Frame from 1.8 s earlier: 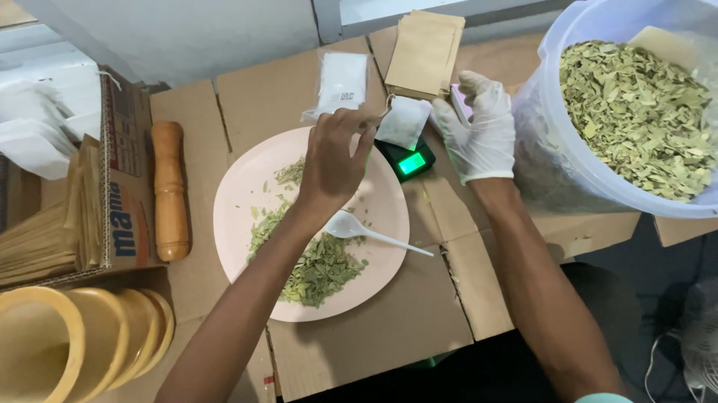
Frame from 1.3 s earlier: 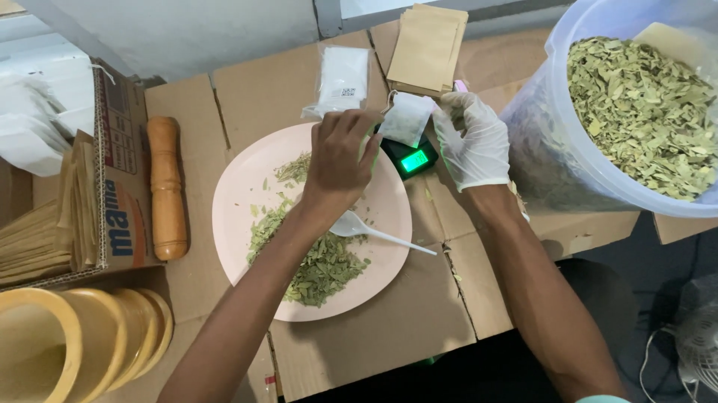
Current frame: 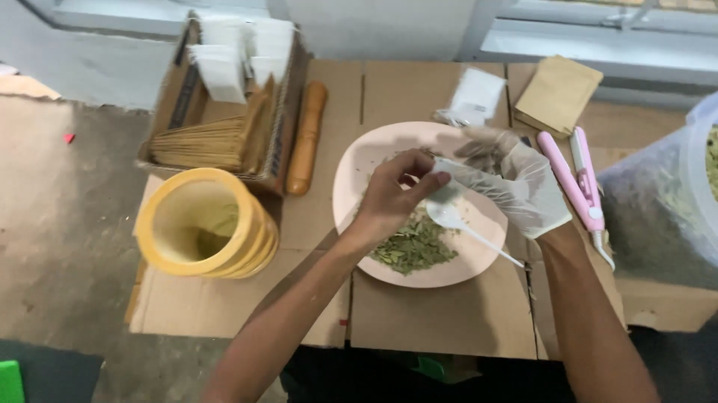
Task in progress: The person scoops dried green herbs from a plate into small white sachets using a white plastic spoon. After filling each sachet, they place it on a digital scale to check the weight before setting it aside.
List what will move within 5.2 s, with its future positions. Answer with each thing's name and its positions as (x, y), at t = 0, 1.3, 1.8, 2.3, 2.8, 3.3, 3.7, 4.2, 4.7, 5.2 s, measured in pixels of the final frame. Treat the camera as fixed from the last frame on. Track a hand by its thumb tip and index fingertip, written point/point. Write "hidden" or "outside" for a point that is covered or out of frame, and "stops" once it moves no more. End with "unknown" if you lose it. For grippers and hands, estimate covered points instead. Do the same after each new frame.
white herb-filled drawstring sachet: (462, 177) (226, 78) (240, 92) (253, 102) stops
clear plastic pack of empty sachets: (473, 97) (473, 97) (473, 97) (473, 97) (473, 97) (473, 97) (473, 97) (519, 110) (520, 113) (523, 114)
left hand: (451, 177)/(443, 173) (222, 85)/(203, 33) (248, 109)/(194, 10) (250, 128)/(221, 26) (249, 127)/(241, 30) (275, 104)/outside (501, 124)/(461, 111) (507, 125)/(503, 129) (538, 124)/(534, 126) (529, 119)/(529, 127)
right hand: (449, 174)/(461, 136) (232, 78)/(230, 73) (255, 75)/(244, 65) (283, 68)/(272, 50) (329, 66)/(320, 55) (488, 112)/(487, 102) (520, 153)/(524, 137) (516, 140)/(536, 122) (518, 154)/(527, 126) (527, 142)/(538, 131)

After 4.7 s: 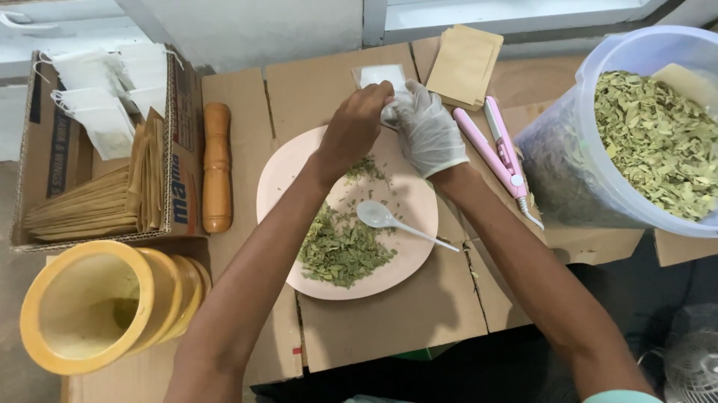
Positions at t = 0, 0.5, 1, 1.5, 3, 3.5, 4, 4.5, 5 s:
white drawstring sachet: hidden hidden (410, 115) (427, 116) (350, 197) (350, 173) (362, 165) (346, 183) (349, 204)
left hand: (391, 98)/(390, 102) (380, 96)/(383, 104) (380, 100)/(381, 104) (384, 92)/(395, 96) (352, 204)/(334, 179) (288, 183)/(298, 158) (273, 186)/(279, 156) (299, 176)/(302, 160) (358, 217)/(355, 193)
right hand: (399, 129)/(398, 101) (399, 116)/(405, 104) (397, 118)/(409, 113) (451, 102)/(456, 105) (344, 196)/(343, 177) (361, 179)/(359, 169) (381, 162)/(378, 153) (369, 185)/(369, 179) (353, 204)/(356, 199)

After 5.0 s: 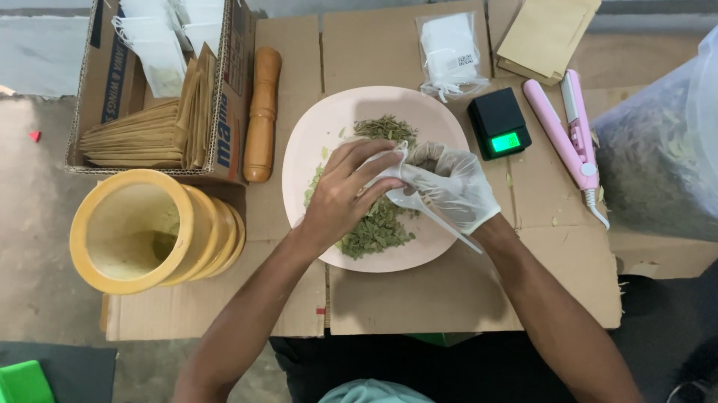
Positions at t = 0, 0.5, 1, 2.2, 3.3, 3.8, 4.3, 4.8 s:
white drawstring sachet: (393, 168) (394, 178) (385, 180) (386, 185) (388, 185) (395, 188) (390, 196) (382, 187)
left hand: (401, 183)/(403, 155) (389, 177)/(399, 169) (377, 166)/(391, 165) (400, 196)/(409, 161) (397, 173)/(404, 168) (400, 179)/(410, 171) (417, 229)/(415, 171) (406, 212)/(392, 157)
right hand: (396, 169)/(400, 165) (406, 170)/(399, 165) (393, 187)/(386, 164) (390, 201)/(387, 184) (369, 212)/(379, 195) (380, 209)/(374, 184) (389, 212)/(378, 188) (393, 196)/(387, 177)

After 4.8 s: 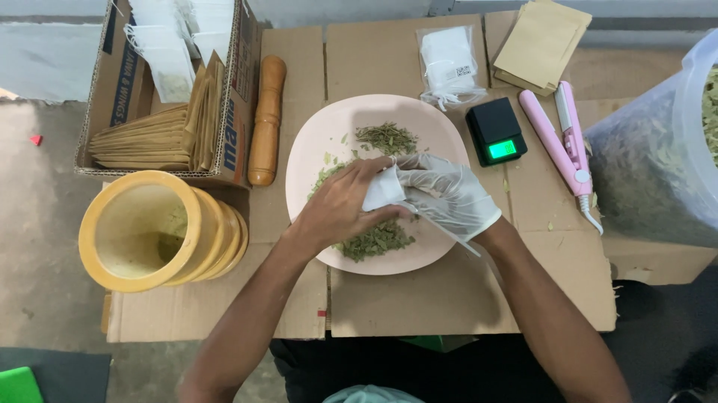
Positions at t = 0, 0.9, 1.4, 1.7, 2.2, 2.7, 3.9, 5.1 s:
white drawstring sachet: (384, 190) (332, 149) (327, 161) (331, 165) (330, 165) (330, 166) (344, 174) (371, 189)
white plastic spoon: (438, 222) (429, 208) (405, 175) (433, 159) (383, 218) (401, 203) (431, 168) (430, 177)
left hand: (407, 214)/(393, 162) (355, 156)/(340, 127) (349, 171)/(334, 143) (351, 172)/(338, 146) (348, 174)/(336, 147) (347, 173)/(336, 148) (368, 189)/(352, 155) (393, 214)/(383, 165)
right hand: (395, 199)/(388, 181) (413, 223)/(423, 190) (395, 209)/(386, 174) (425, 159)/(424, 150) (374, 220)/(368, 218) (392, 205)/(385, 199) (431, 157)/(427, 157) (422, 173)/(415, 166)

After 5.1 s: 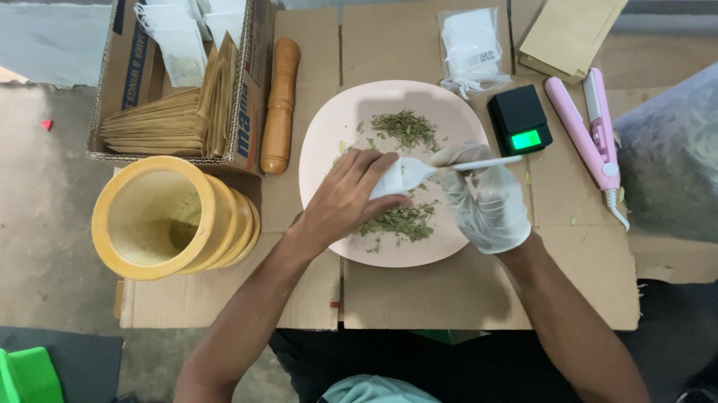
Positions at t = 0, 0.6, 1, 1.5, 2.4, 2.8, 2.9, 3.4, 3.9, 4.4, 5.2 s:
white drawstring sachet: (387, 179) (375, 168) (355, 155) (359, 159) (361, 160) (361, 158) (361, 157) (364, 161) (382, 176) stops
white plastic spoon: (451, 168) (492, 140) (420, 176) (435, 162) (428, 167) (430, 159) (428, 164) (459, 141) (455, 145) (436, 168) (441, 164)
left hand: (410, 205)/(401, 155) (395, 188)/(383, 147) (381, 174)/(363, 134) (385, 176)/(365, 136) (385, 180)/(368, 138) (386, 180)/(368, 138) (385, 180)/(369, 138) (388, 183)/(377, 140) (400, 201)/(393, 156) (408, 206)/(403, 163) (404, 202)/(395, 158)
right hand: (441, 164)/(434, 156) (507, 127)/(491, 127) (416, 177)/(418, 166) (434, 157)/(429, 155) (431, 155)/(426, 155) (429, 150)/(424, 152) (427, 159)/(425, 157) (477, 127)/(465, 126) (466, 132)/(457, 132) (419, 166)/(417, 158) (435, 163)/(430, 159)

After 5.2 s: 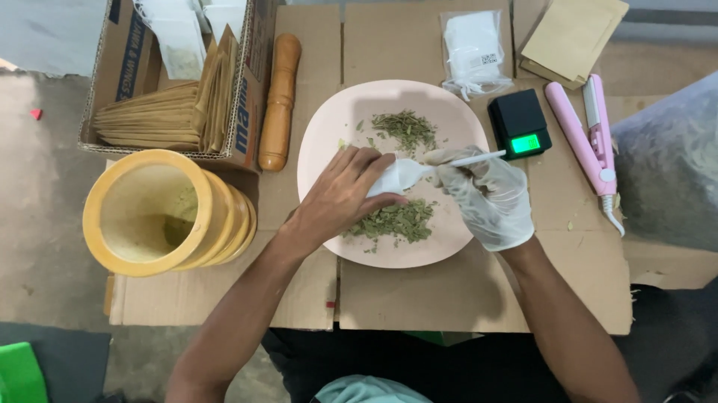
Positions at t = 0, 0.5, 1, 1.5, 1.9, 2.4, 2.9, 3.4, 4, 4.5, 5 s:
white drawstring sachet: (385, 179) (369, 166) (373, 168) (372, 168) (371, 167) (380, 173) (384, 184) (384, 181) (386, 183) (383, 178) (352, 155)
white plastic spoon: (443, 166) (434, 194) (451, 174) (431, 183) (444, 177) (476, 152) (447, 170) (452, 173) (440, 182) (443, 172) (466, 148)
left hand: (405, 203)/(396, 159) (392, 188)/(378, 147) (395, 189)/(383, 150) (393, 189)/(381, 150) (394, 189)/(381, 148) (399, 198)/(393, 156) (405, 208)/(404, 163) (404, 199)/(401, 156) (408, 197)/(405, 154) (403, 194)/(398, 148) (378, 167)/(364, 126)
right hand: (436, 164)/(432, 160) (431, 182)/(424, 195) (450, 152)/(444, 155) (436, 161)/(429, 172) (443, 155)/(436, 165) (494, 130)/(477, 141) (455, 156)/(447, 170) (446, 164)/(438, 172) (424, 177)/(417, 179) (431, 167)/(425, 176) (474, 135)/(462, 138)

